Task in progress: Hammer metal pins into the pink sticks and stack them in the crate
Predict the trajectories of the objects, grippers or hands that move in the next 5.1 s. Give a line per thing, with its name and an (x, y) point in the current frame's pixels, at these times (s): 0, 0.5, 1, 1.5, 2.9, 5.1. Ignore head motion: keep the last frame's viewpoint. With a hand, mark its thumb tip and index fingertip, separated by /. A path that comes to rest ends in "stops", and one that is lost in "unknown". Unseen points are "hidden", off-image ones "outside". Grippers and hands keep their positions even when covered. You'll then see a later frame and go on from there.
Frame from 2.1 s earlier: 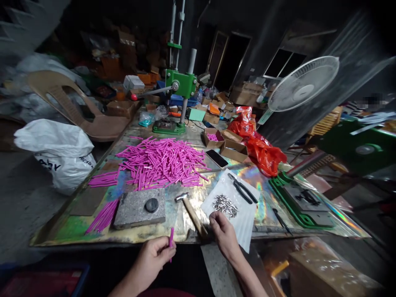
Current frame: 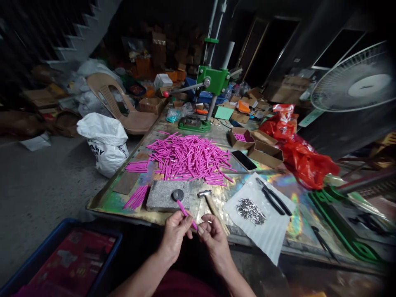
wooden-handled hammer: (213, 208) (213, 208) (213, 208) (212, 209) (221, 172) hidden
pink stick: (187, 214) (164, 191) (166, 188) (172, 188) (179, 190) hidden
left hand: (193, 215)/(192, 219) (170, 192)/(168, 194) (171, 188)/(170, 190) (173, 192)/(176, 194) (176, 192)/(178, 200) (155, 174)/(156, 174)
right hand: (200, 227)/(203, 221) (202, 226)/(200, 227) (203, 230)/(203, 234) (218, 215)/(218, 214) (228, 204)/(222, 175) unknown

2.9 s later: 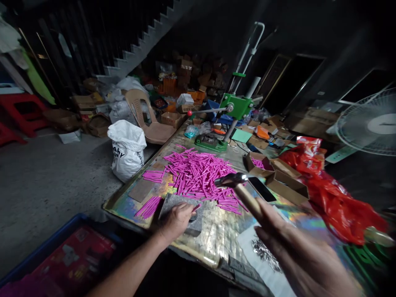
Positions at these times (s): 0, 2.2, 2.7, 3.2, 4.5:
wooden-handled hammer: (249, 200) hidden hidden (223, 234) (228, 236)
pink stick: hidden hidden (169, 192) (172, 203) (203, 260)
left hand: (192, 209)/(193, 219) (170, 186)/(171, 185) (166, 192)/(166, 192) (162, 212)/(162, 215) (203, 272)/(203, 277)

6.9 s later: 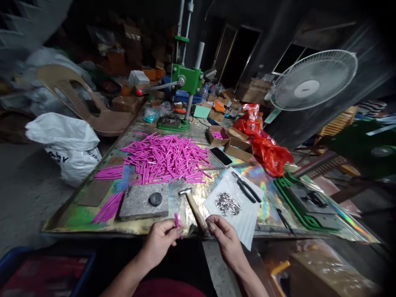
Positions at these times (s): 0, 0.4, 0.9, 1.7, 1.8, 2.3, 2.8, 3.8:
wooden-handled hammer: (195, 209) (195, 209) (195, 209) (195, 209) (195, 209) (195, 209) (195, 209) (194, 197)
pink stick: (177, 222) (170, 218) (169, 219) (170, 219) (169, 219) (140, 202) (142, 196) (153, 196)
small metal pin: (207, 221) (185, 234) (182, 236) (182, 233) (181, 233) hidden hidden hidden
left hand: (184, 229)/(184, 232) (176, 218)/(176, 218) (175, 220)/(175, 220) (174, 219)/(176, 222) (173, 219)/(175, 221) (147, 202)/(147, 204) (146, 197)/(148, 199) (151, 197)/(155, 204)
right hand: (211, 223)/(210, 227) (189, 232)/(191, 232) (187, 234)/(190, 234) (185, 230)/(187, 223) (183, 229)/(186, 221) (184, 230)/(182, 228) (190, 232)/(187, 233) (195, 210)/(195, 209)

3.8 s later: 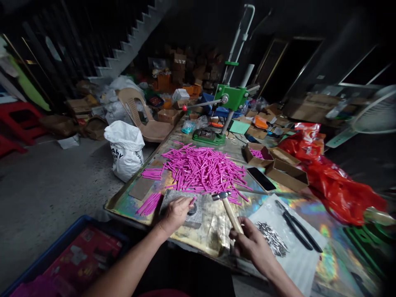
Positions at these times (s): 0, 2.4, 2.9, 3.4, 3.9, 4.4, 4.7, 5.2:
wooden-handled hammer: (232, 215) (225, 224) (224, 225) (223, 225) (227, 226) stops
pink stick: hidden hidden hidden (166, 190) (205, 249) (207, 253) (208, 254) (212, 242)
left hand: (190, 203)/(192, 210) (152, 200)/(154, 202) unknown

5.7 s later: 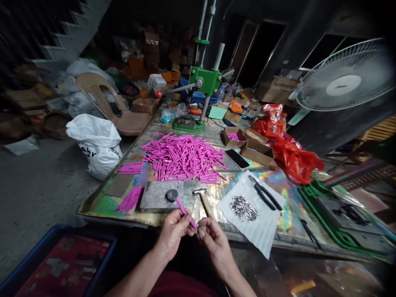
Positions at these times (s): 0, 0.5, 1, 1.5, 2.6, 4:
wooden-handled hammer: (207, 206) (207, 206) (207, 206) (207, 206) (207, 206) (207, 196)
pink stick: (186, 214) (185, 215) (185, 215) (186, 216) (161, 189) (171, 190)
left hand: (193, 215)/(191, 217) (192, 215)/(190, 218) (192, 216)/(191, 220) (192, 216)/(191, 220) (165, 191)/(165, 194) (169, 193)/(173, 198)
right hand: (201, 229)/(201, 231) (199, 230)/(200, 230) (200, 230)/(201, 230) (200, 228)/(201, 222) (199, 229)/(199, 231) (208, 209)/(214, 211)

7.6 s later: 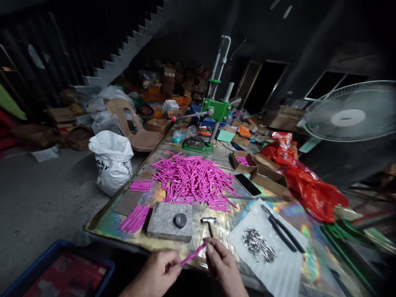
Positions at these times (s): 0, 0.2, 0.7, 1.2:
wooden-handled hammer: (212, 234) (212, 234) (220, 240) (221, 239)
pink stick: (192, 255) (199, 270) (212, 277) (205, 272)
left hand: (177, 265)/(178, 278) (189, 279)/(189, 291) (216, 293)/(205, 296) (209, 291)/(204, 287)

